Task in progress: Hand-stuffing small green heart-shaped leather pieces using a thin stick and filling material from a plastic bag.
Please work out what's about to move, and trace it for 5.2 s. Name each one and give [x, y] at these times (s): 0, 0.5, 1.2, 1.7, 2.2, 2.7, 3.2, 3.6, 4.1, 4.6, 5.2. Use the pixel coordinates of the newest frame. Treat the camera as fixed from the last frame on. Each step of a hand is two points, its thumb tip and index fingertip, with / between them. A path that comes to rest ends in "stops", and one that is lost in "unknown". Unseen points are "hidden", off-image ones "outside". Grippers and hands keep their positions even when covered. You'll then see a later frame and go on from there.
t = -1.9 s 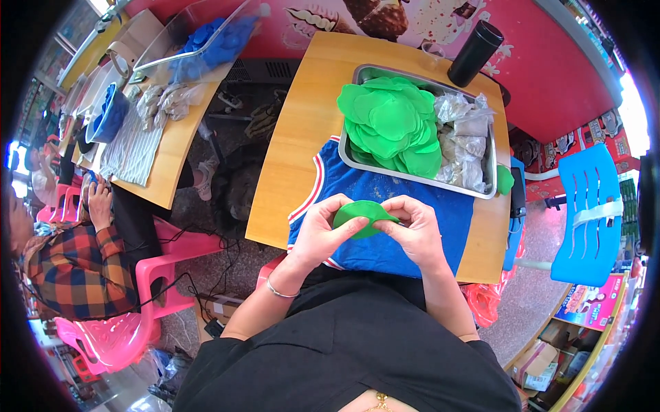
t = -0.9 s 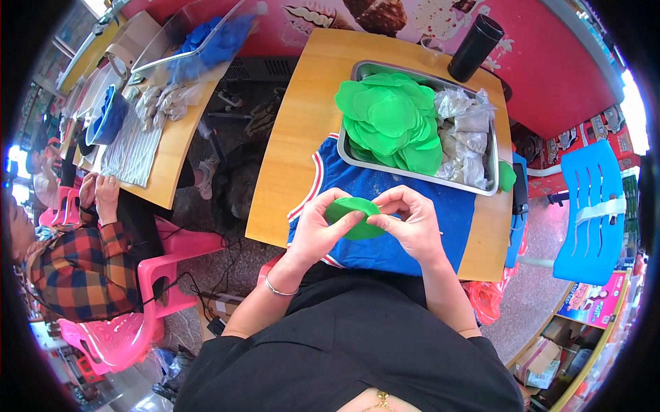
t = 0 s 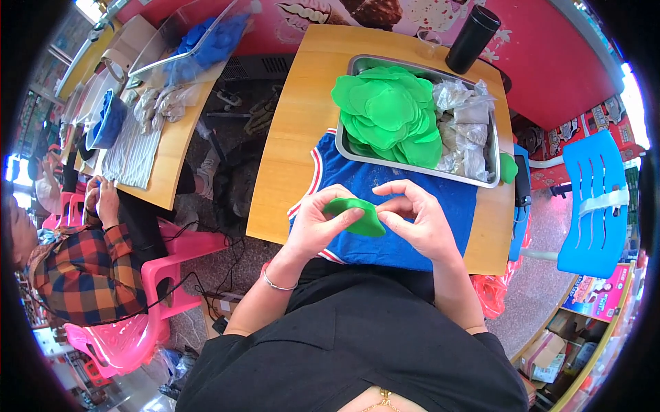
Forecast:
green heart-shaped leather piece: [357, 216] [358, 213] [369, 188] [385, 188] [394, 192] [393, 198] [395, 186] [399, 180] [392, 182] [386, 179] [375, 192]
left hand: [362, 211]/[362, 208] [365, 212]/[363, 209] [381, 203]/[369, 204] [380, 199]/[373, 193] [379, 191]/[387, 178] [384, 201]/[389, 189] [383, 195]/[388, 185] [401, 195]/[399, 185] [387, 195]/[380, 191] [378, 187]/[381, 180] [381, 199]/[374, 198]
right hand: [386, 213]/[383, 190] [386, 214]/[384, 191] [385, 207]/[390, 186] [385, 201]/[392, 184] [401, 197]/[410, 177] [398, 210]/[395, 204] [395, 197]/[403, 188] [413, 177]/[414, 168] [405, 194]/[409, 181] [391, 200]/[397, 182] [393, 197]/[392, 179]

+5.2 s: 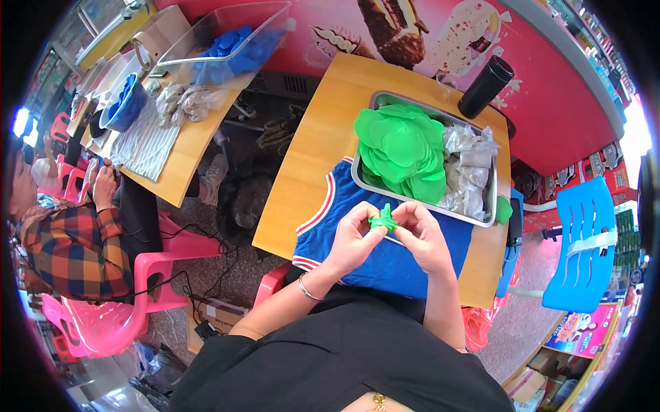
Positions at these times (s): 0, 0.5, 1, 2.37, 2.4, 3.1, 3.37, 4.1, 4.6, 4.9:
green heart-shaped leather piece: [384, 219] [384, 226] [382, 220] [375, 234] [375, 234] [380, 262] [382, 275] [374, 240] [378, 245] [382, 252]
left hand: [388, 227]/[382, 225] [382, 223]/[385, 221] [386, 233]/[382, 231] [375, 235]/[373, 216] [376, 236]/[373, 217] [370, 255]/[383, 255] [377, 278]/[383, 278] [372, 240]/[380, 236] [368, 240]/[375, 237] [378, 257]/[389, 252]
right hand: [399, 226]/[400, 209] [390, 237]/[396, 221] [396, 220]/[401, 210] [389, 236]/[387, 223] [388, 236]/[387, 223] [394, 246]/[401, 241] [390, 257]/[398, 249] [398, 232]/[395, 224] [393, 237]/[399, 229] [392, 242]/[400, 233]

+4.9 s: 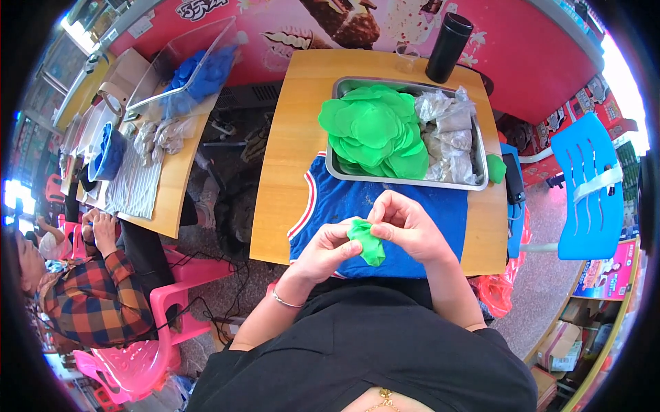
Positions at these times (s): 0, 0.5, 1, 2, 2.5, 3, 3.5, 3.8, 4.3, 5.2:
green heart-shaped leather piece: [367, 241] [366, 243] [363, 234] [360, 229] [375, 221] [369, 201] [348, 222] [345, 229] [345, 235] [342, 237]
left hand: [365, 247]/[376, 240] [365, 242]/[376, 237] [351, 230]/[364, 219] [341, 221]/[360, 213] [365, 232]/[364, 225] [353, 226]/[362, 201] [345, 211]/[351, 213] [333, 203]/[343, 215] [333, 201]/[339, 219] [322, 208]/[334, 221]
right hand: [375, 229]/[382, 218] [377, 228]/[382, 218] [380, 234]/[383, 215] [381, 233]/[381, 221] [386, 208]/[387, 205] [384, 207]/[396, 205] [361, 237]/[370, 215] [353, 242]/[363, 236] [359, 239]/[369, 246] [371, 226]/[364, 198]

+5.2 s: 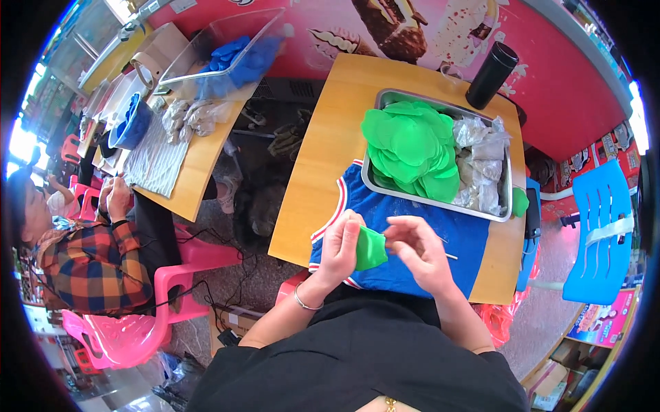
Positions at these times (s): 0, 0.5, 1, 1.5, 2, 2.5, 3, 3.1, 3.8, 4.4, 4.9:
green heart-shaped leather piece: [369, 248] [356, 244] [362, 241] [379, 246] [384, 247] [382, 246] [378, 239] [379, 242] [402, 240] [406, 235] [399, 242]
thin wooden stick: [448, 255] [417, 242] [416, 237] [405, 256] [404, 260] [400, 260] [402, 252] [400, 256] [401, 261] hidden hidden
left hand: [354, 216]/[362, 231] [341, 211]/[352, 226] [345, 211]/[357, 220] [378, 227]/[382, 233] [382, 231]/[396, 223] [383, 232]/[394, 222] [364, 221]/[388, 210] [358, 220]/[392, 206] [382, 232]/[384, 233] [391, 238]/[394, 236] [388, 238]/[392, 235]
right hand: [399, 242]/[396, 213] [431, 241]/[436, 238] [435, 249]/[436, 243] [408, 260]/[408, 253] [404, 259]/[401, 258] [402, 259]/[397, 259] [406, 259]/[400, 259] [405, 259]/[397, 260] [405, 257]/[395, 258] [410, 253]/[402, 255] [407, 255]/[403, 256]

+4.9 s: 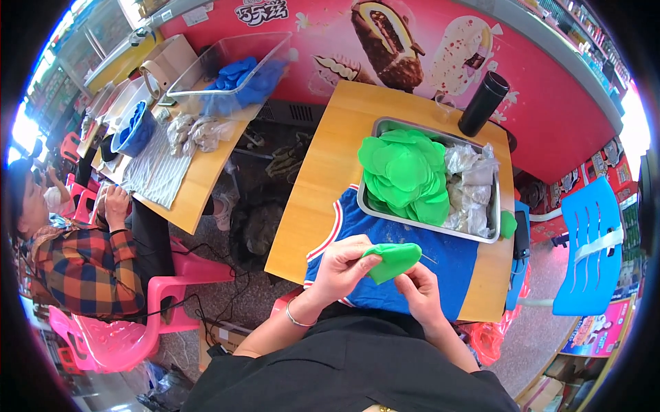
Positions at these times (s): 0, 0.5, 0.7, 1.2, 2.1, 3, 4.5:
green heart-shaped leather piece: [392, 261] [396, 262] [395, 260] [398, 255] [392, 257] [377, 255] [338, 289]
thin wooden stick: hidden hidden hidden hidden hidden [402, 265] [425, 279]
left hand: [382, 256]/[386, 254] [385, 258]/[389, 255] [382, 254]/[388, 249] [383, 251]/[388, 247] [379, 252]/[386, 244] [362, 239]/[371, 243] [346, 268]/[343, 273]
right hand: [399, 273]/[395, 275] [403, 272]/[400, 272] [403, 272]/[402, 273] [413, 268]/[412, 269] [404, 271]/[403, 270] [405, 268]/[401, 268] [495, 171]/[500, 159]

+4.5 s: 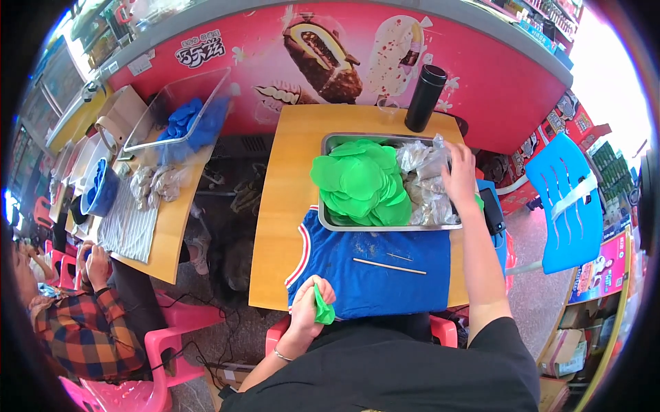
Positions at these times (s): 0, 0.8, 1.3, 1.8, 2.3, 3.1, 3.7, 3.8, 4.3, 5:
green heart-shaped leather piece: [323, 307] [375, 305] [361, 299] [352, 304] [353, 305] [365, 307] [363, 304] [363, 304] [366, 305] [334, 309]
clear plastic bag of beige filling: [438, 161] [380, 265] [362, 248] [362, 270] [376, 234] [374, 264] [373, 257] [373, 255] [374, 257] [359, 282]
left hand: [326, 286]/[324, 291] [404, 279]/[404, 255] [361, 254]/[373, 241] [352, 266]/[364, 242] [339, 267]/[366, 238] [376, 264]/[379, 262] [346, 254]/[384, 256] [346, 255]/[385, 258] [373, 262]/[378, 255] [365, 270]/[373, 271]
right hand: [450, 159]/[452, 146] [390, 236]/[380, 231] [388, 229]/[384, 219] [382, 219]/[389, 218] [379, 223]/[391, 227] [381, 230]/[383, 230] [379, 233]/[383, 233] [385, 212]/[394, 216] [385, 219]/[384, 215] [364, 289]/[352, 275]

